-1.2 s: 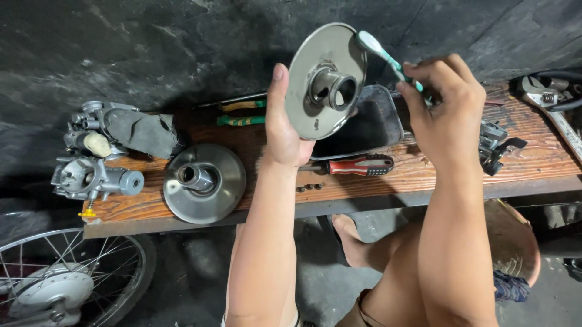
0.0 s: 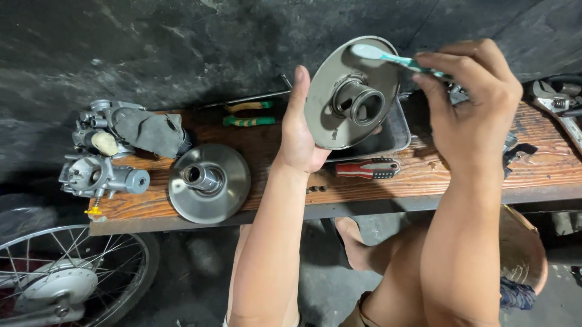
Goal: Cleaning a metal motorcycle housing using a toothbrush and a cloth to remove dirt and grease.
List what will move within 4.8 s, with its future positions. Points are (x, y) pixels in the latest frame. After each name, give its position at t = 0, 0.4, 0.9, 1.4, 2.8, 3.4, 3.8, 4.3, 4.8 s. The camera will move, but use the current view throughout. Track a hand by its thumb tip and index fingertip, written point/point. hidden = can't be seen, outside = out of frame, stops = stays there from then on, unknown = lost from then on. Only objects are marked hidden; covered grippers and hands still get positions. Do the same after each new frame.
gray metal pulley disc with slotted hub: (352, 94) (356, 96) (339, 83) (337, 81) (331, 87) (321, 96) (314, 100) (322, 110) (323, 108)
green and white toothbrush: (407, 63) (384, 75) (422, 79) (402, 121) (399, 130) (419, 104) (385, 101) (380, 115) (382, 124)
left hand: (298, 75)/(352, 63) (306, 76)/(356, 67) (295, 80)/(333, 57) (291, 83)/(325, 58) (330, 111)/(311, 38) (353, 138)/(302, 47) (347, 138)/(287, 54) (366, 139)/(311, 85) (365, 139)/(293, 66)
right hand: (411, 78)/(416, 57) (397, 72)/(398, 68) (427, 97)/(431, 78) (412, 133)/(410, 116) (415, 143)/(409, 125) (425, 129)/(426, 108) (395, 128)/(397, 112) (390, 131)/(392, 118) (391, 138)/(393, 123)

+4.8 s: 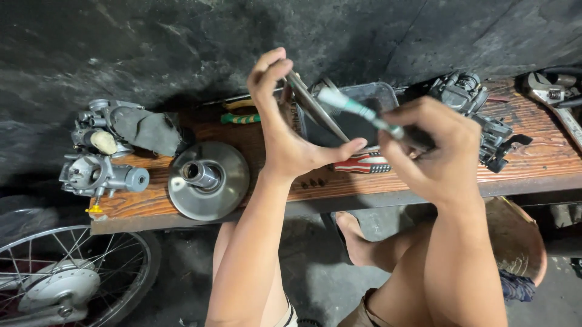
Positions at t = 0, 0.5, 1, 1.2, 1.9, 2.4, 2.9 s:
green and white toothbrush: (377, 121) (383, 103) (383, 119) (386, 116) (400, 110) (388, 115) (388, 94)
left hand: (361, 137)/(287, 65) (315, 104)/(283, 64) (283, 82)/(317, 79) (278, 78)/(316, 79) (272, 79)/(339, 83) (272, 79)/(346, 82) (276, 82)/(340, 86)
right hand: (387, 135)/(389, 120) (389, 125)/(392, 109) (393, 132)/(397, 115) (395, 133)/(398, 115) (408, 126)/(409, 102) (402, 125)/(396, 101) (401, 109)/(400, 90)

